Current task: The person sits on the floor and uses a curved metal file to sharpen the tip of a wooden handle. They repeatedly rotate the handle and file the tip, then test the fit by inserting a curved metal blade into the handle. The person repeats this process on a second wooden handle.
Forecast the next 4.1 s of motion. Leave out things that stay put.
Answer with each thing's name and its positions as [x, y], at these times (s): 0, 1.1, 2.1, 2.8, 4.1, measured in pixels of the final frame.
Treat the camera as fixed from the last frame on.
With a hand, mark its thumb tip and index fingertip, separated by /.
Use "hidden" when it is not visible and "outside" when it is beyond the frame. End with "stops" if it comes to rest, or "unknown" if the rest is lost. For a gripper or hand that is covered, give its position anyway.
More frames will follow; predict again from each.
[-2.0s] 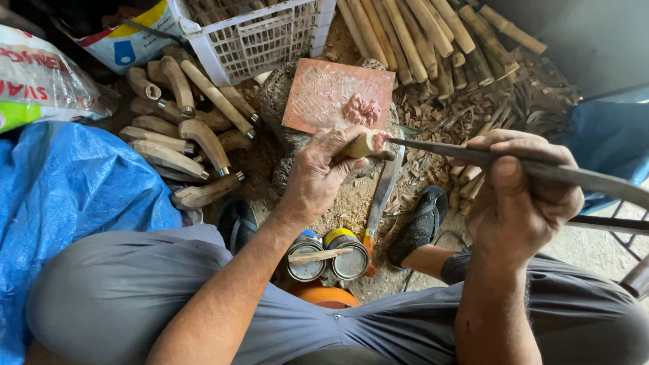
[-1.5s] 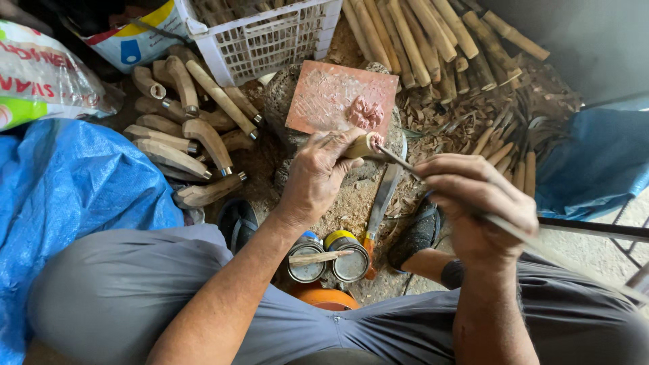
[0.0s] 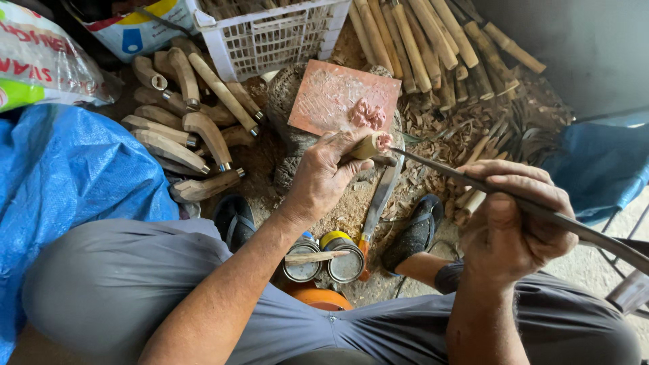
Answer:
straight wooden handle: [369, 146] [372, 152] [381, 158] [376, 152] [381, 157]
left hand: [373, 166]/[371, 128] [374, 171]/[378, 133] [377, 182]/[391, 143] [377, 176]/[384, 137] [379, 177]/[386, 137]
right hand: [501, 199]/[504, 184] [485, 194]/[483, 182] [522, 205]/[522, 188] [488, 214]/[494, 194] [492, 210]/[499, 196]

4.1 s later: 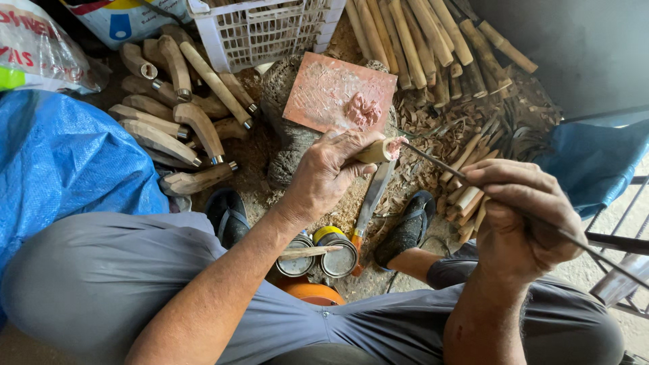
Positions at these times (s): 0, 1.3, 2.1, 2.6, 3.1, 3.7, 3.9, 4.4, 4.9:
straight wooden handle: [377, 151] [375, 149] [376, 158] [359, 152] [358, 152] [363, 152] [360, 151] [360, 150] [390, 183]
curved metal sickle blade: [527, 215] [522, 231] [533, 187] [509, 155] [494, 138] [510, 134] [502, 132] [493, 127] [526, 125]
left hand: [375, 172]/[382, 130] [376, 171]/[380, 130] [370, 172]/[381, 140] [361, 168]/[364, 139] [362, 167]/[362, 137] [366, 166]/[366, 140] [365, 164]/[365, 140] [365, 162]/[363, 136] [384, 209]/[372, 180]
right hand: [489, 204]/[495, 190] [481, 220]/[490, 201] [490, 171]/[501, 163] [425, 143]/[430, 144] [405, 135]/[410, 135] [514, 128]/[462, 137] [506, 129]/[462, 134] [487, 118]/[447, 130] [578, 110]/[534, 117]

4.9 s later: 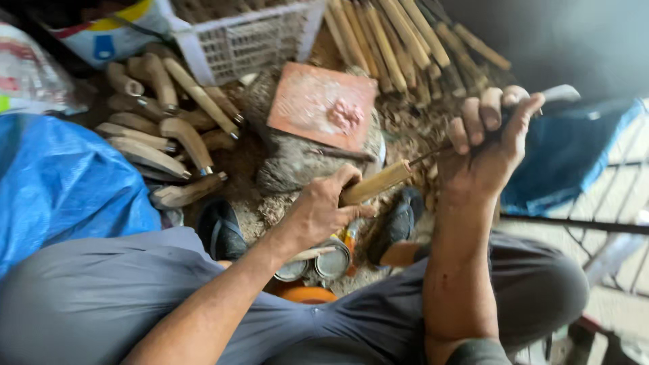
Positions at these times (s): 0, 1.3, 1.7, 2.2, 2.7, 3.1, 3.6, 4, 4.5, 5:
straight wooden handle: [375, 184] [369, 190] [356, 184] [346, 174] [351, 142] [324, 164] [326, 132] [321, 138] [327, 143] [317, 134]
curved metal sickle blade: [497, 122] [493, 115] [442, 92] [430, 95] [485, 90] [401, 86] [383, 2] outside outside outside
left hand: [371, 210]/[358, 182] [373, 204]/[373, 186] [366, 200]/[364, 178] [360, 184]/[353, 171] [372, 146]/[362, 133] [330, 171]/[309, 136] [335, 151]/[327, 131] [339, 148]/[334, 127] [337, 151]/[329, 124] [329, 149]/[326, 124]
right hand: [543, 104]/[503, 114] [509, 105]/[464, 106] [443, 97]/[424, 94] [414, 115]/[423, 136] [463, 97]/[458, 128] [367, 126]/[374, 131] [352, 143]/[344, 131] [297, 178]/[293, 161] [297, 173]/[300, 174] [371, 139]/[355, 115]

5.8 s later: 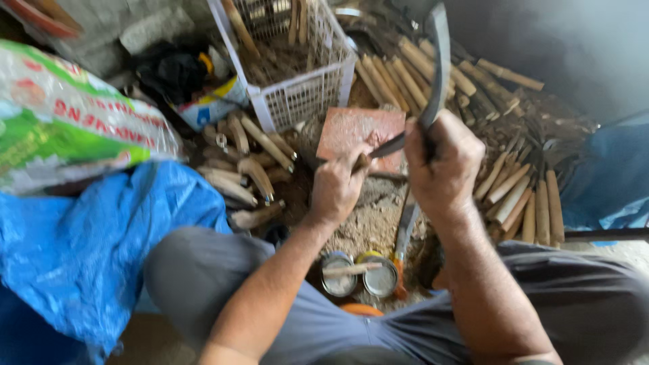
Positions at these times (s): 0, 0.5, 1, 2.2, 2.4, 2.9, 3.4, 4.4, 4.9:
straight wooden handle: [361, 162] [366, 170] [360, 171] [342, 170] [335, 167] [339, 154] hidden hidden hidden
curved metal sickle blade: [438, 91] [397, 126] [386, 103] [311, 74] [314, 74] [345, 81] [374, 95] [422, 107] [370, 88]
short dark metal rod: [385, 175] [385, 175] [385, 175] [385, 175] [385, 175] [380, 167] [377, 161] [398, 166] [404, 168]
left hand: [376, 161]/[372, 146] [348, 200]/[333, 163] [368, 181]/[366, 156] [301, 70]/[328, 76] [308, 86]/[334, 100] [336, 99]/[361, 122] [360, 114]/[379, 137] [383, 135]/[400, 155] [354, 103]/[374, 136]
right hand: [418, 120]/[421, 135] [381, 145]/[376, 133] [389, 133]/[386, 127] [344, 196]/[354, 176] [381, 183]/[384, 166] [390, 179]/[384, 170] [407, 188]/[397, 172] [418, 178]/[417, 163] [407, 182]/[407, 171]

